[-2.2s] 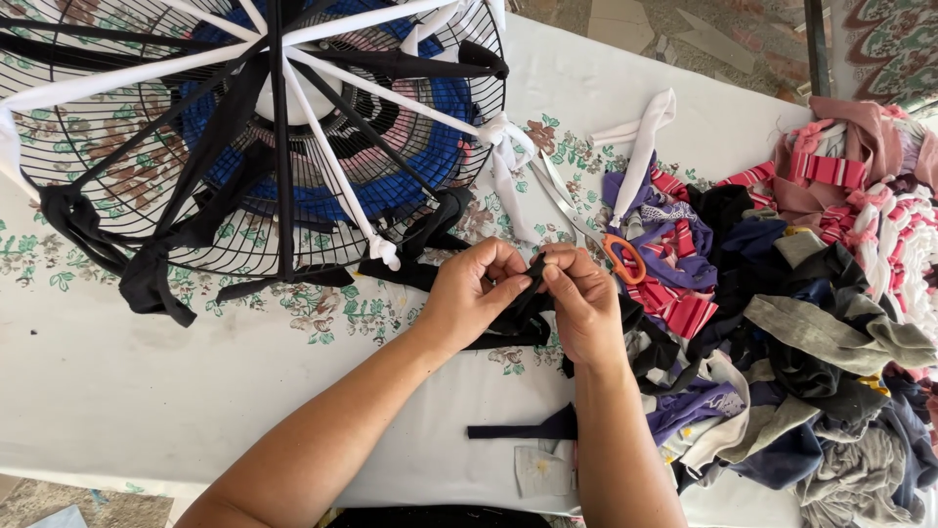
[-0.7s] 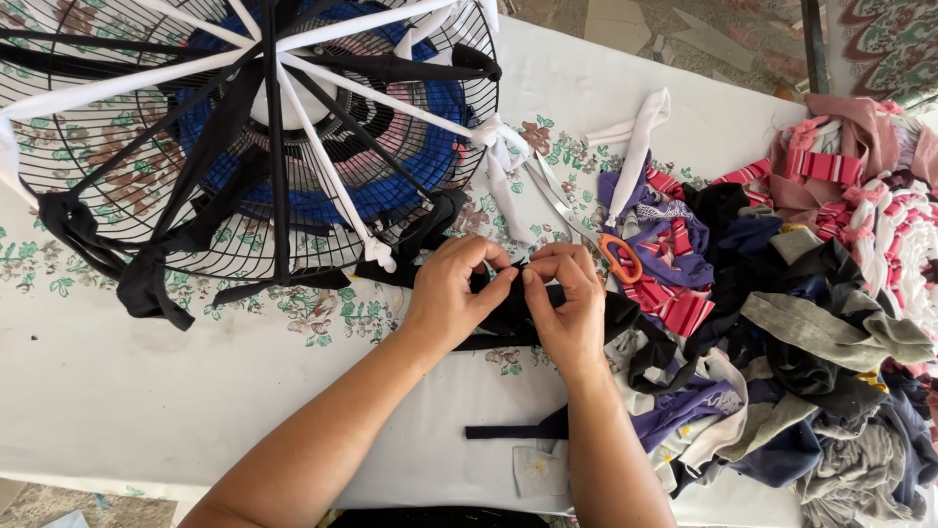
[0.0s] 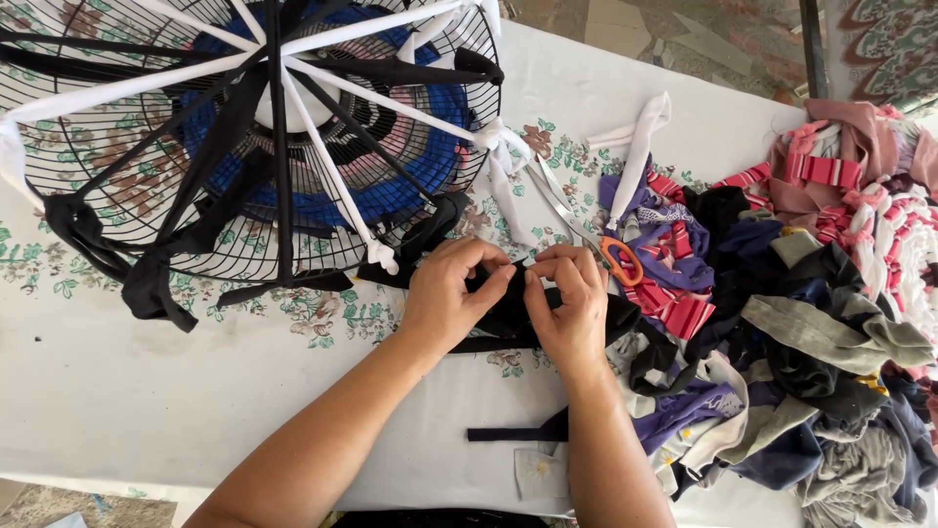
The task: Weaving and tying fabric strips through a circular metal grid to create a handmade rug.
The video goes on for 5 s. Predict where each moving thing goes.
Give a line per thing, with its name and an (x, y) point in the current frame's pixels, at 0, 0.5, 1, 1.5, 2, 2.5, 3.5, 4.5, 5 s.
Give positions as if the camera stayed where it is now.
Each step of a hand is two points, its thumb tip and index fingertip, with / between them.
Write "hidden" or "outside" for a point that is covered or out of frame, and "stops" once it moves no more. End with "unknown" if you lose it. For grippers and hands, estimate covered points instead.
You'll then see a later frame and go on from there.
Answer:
black fabric strip with yellow patch: (510, 309) (508, 309) (508, 305) (516, 295) (496, 283) (465, 245) (536, 304) (507, 284) (508, 295)
left hand: (511, 271)/(502, 264) (507, 266)/(509, 267) (510, 269)/(507, 268) (518, 283)/(507, 288) (481, 246)/(477, 248) (379, 188)/(381, 198) (527, 275)/(526, 280) (466, 233)/(475, 239) (494, 249)/(493, 254)
right hand: (531, 279)/(538, 277) (529, 280)/(536, 275) (535, 277)/(540, 277) (548, 267)/(551, 266) (515, 304)/(513, 301) (577, 309)/(578, 280) (558, 275)/(572, 262) (558, 293)/(562, 305) (654, 276)/(631, 296)

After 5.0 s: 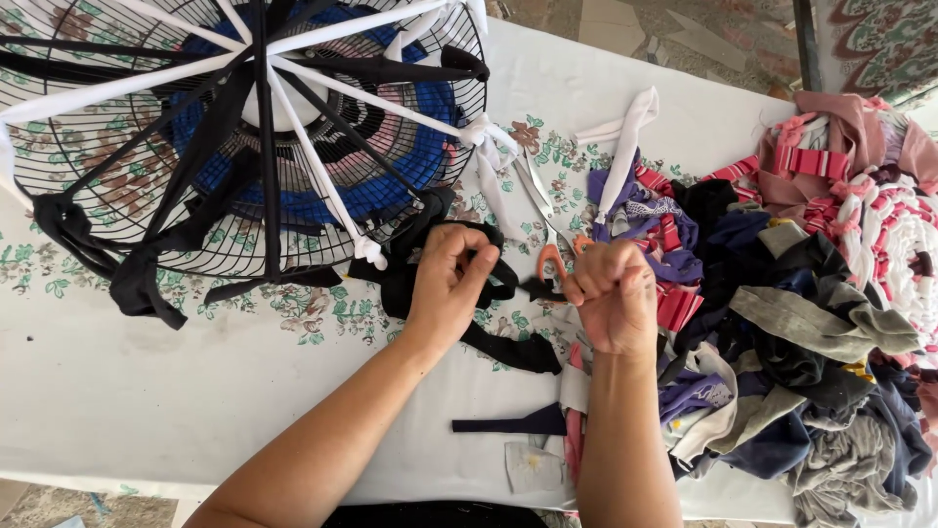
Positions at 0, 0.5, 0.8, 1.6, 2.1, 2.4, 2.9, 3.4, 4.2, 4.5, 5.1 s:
black fabric strip with yellow patch: (503, 290) (515, 327) (514, 320) (514, 318) (515, 319) (516, 320) (516, 322) (514, 317) (524, 290) (518, 284) (535, 289)
left hand: (488, 245)/(488, 250) (505, 263)/(509, 269) (504, 259)/(506, 266) (507, 266)/(511, 271) (513, 275)/(513, 268) (520, 283)/(514, 272) (516, 277)/(509, 273) (501, 263)/(496, 263) (513, 273)/(498, 290) (498, 255)/(491, 268) (522, 280)/(504, 289)
right hand: (647, 271)/(625, 291) (567, 274)/(572, 258) (534, 272)/(540, 262) (524, 271)/(530, 266) (524, 271)/(530, 268) (526, 272)/(530, 270) (527, 269)/(523, 269) (525, 266)/(530, 265) (580, 260)/(565, 259) (709, 262)/(701, 266) (602, 270)/(583, 287)

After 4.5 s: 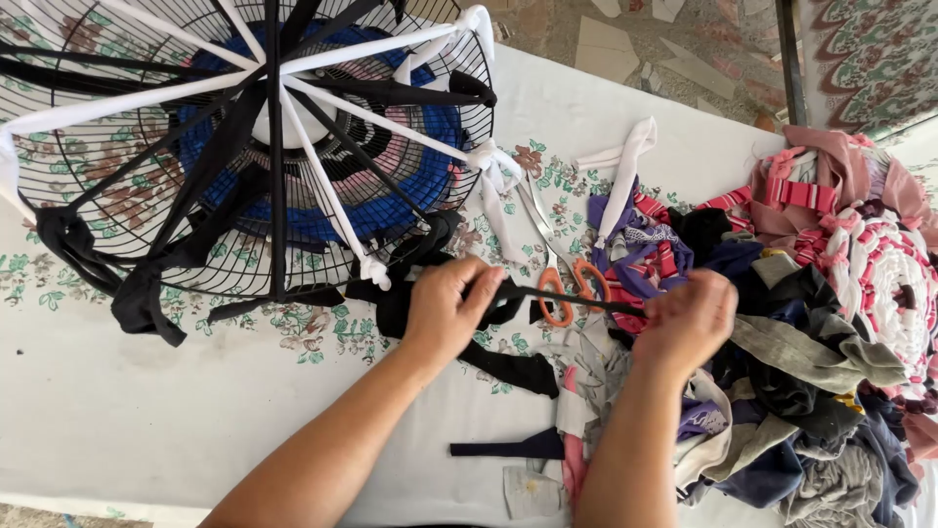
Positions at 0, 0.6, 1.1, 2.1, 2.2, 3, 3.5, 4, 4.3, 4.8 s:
black fabric strip with yellow patch: (516, 298) (533, 303) (536, 310) (536, 324) (536, 324) (537, 312) (548, 314) (539, 315) (542, 310) (536, 322)
left hand: (497, 270)/(490, 282) (520, 294)/(502, 302) (529, 316)/(512, 317) (532, 307)/(527, 319) (531, 308)/(526, 318) (542, 334)/(535, 274) (530, 341)/(540, 290) (526, 309)/(517, 315) (519, 298)/(508, 299) (532, 307)/(522, 309)
right hand: (700, 279)/(692, 283) (598, 286)/(579, 302) (593, 278)/(570, 287) (569, 286)/(547, 290) (567, 285)/(546, 289) (556, 289)/(541, 292) (656, 278)/(642, 283) (634, 295)/(608, 309) (671, 295)/(645, 307) (574, 305)/(568, 320)

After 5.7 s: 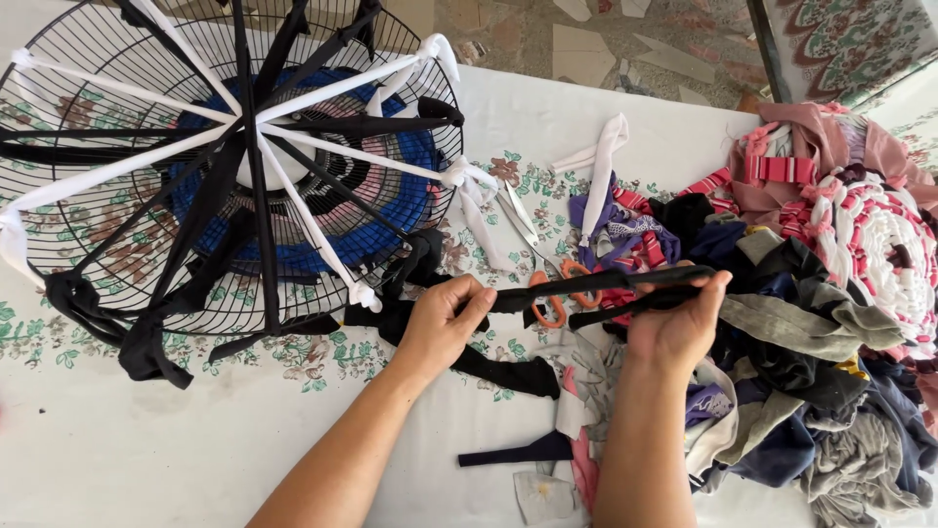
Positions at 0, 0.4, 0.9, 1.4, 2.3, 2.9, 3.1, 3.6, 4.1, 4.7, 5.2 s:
black fabric strip with yellow patch: (542, 292) (536, 308) (550, 304) (507, 315) (531, 312) (541, 315) (538, 309) (563, 330) (558, 315) (527, 320) (531, 309)
left hand: (499, 296)/(487, 317) (517, 311)/(522, 289) (505, 310)/(514, 324) (499, 299)/(507, 314) (520, 321)/(527, 291) (520, 330)/(521, 319) (518, 321)/(531, 299) (527, 355)/(527, 378) (529, 326)/(517, 355) (515, 312)/(507, 344) (514, 299)/(491, 329)
right hand: (732, 282)/(697, 287) (628, 268)/(603, 290) (712, 273)/(688, 281) (522, 298)/(513, 290) (555, 286)/(534, 298) (603, 272)/(574, 280) (556, 284)/(542, 299) (690, 267)/(661, 286) (689, 263)/(658, 283) (549, 286)/(542, 271) (581, 268)/(587, 260)

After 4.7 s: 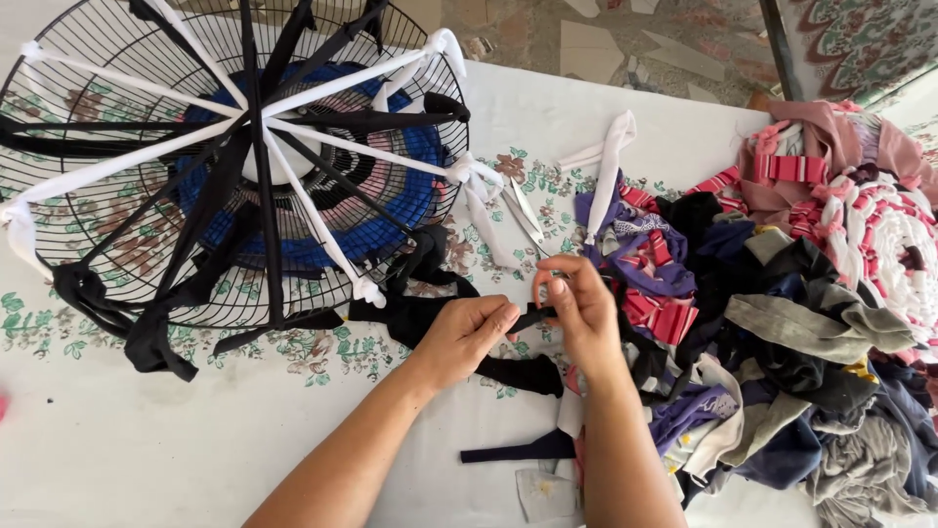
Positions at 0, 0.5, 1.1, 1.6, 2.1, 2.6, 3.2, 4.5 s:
black fabric strip with yellow patch: (529, 317) (532, 309) (415, 355) (366, 421) (353, 468) (391, 405) (337, 367) (234, 401)
black fabric strip: (413, 317) (413, 317) (413, 317) (413, 317) (413, 317) (413, 317) (659, 292) (610, 365)
left hand: (516, 308)/(508, 340) (515, 295)/(493, 325) (310, 288)/(368, 303) (35, 341)/(93, 345) (262, 382)/(243, 394) (407, 384)/(394, 359) (330, 358)/(346, 345) (438, 281)/(421, 213)
right hand: (551, 282)/(544, 267) (583, 264)/(589, 256) (445, 380)/(461, 362) (656, 373)/(660, 383) (511, 388)/(517, 386) (472, 368)/(464, 345) (781, 275)/(761, 264) (775, 316)/(691, 324)

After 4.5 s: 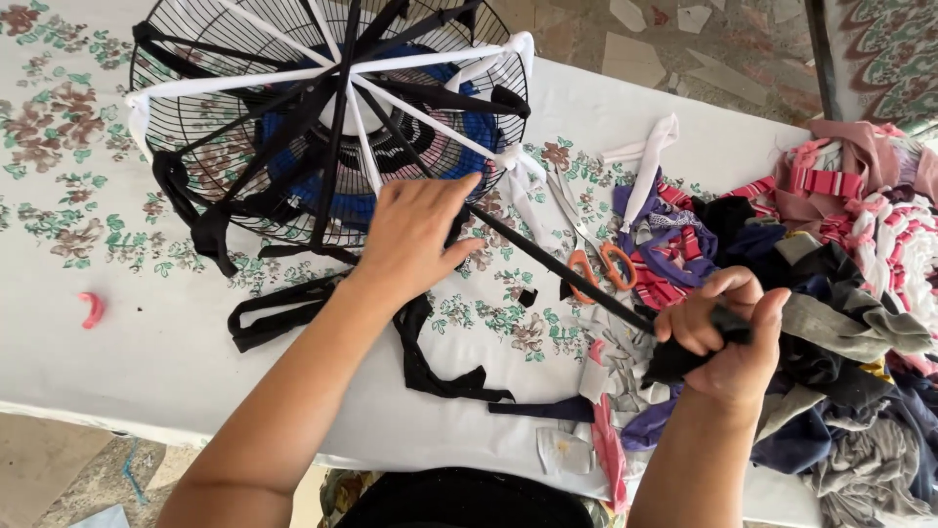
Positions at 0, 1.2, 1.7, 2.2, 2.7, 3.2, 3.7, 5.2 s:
orange-handled scissors: (580, 236) (613, 229) (578, 250) (553, 301) (493, 260) (485, 244) (485, 245) (647, 230)
black fabric strip: (638, 320) (501, 351) (498, 353) (438, 234) (433, 230) (414, 234) (410, 234) (486, 291)
left hand: (481, 243)/(474, 178) (448, 230)/(436, 242) (478, 258)/(447, 254) (420, 220)/(438, 225) (419, 226)/(428, 239) (386, 246)/(394, 253) (383, 245)/(392, 254) (558, 326)/(562, 320)
right hand: (792, 297)/(713, 300) (625, 274)/(622, 269) (580, 297)/(561, 299) (611, 352)/(561, 374) (570, 268)/(510, 341) (549, 246)/(513, 309) (536, 249)/(529, 294) (602, 252)/(599, 257)

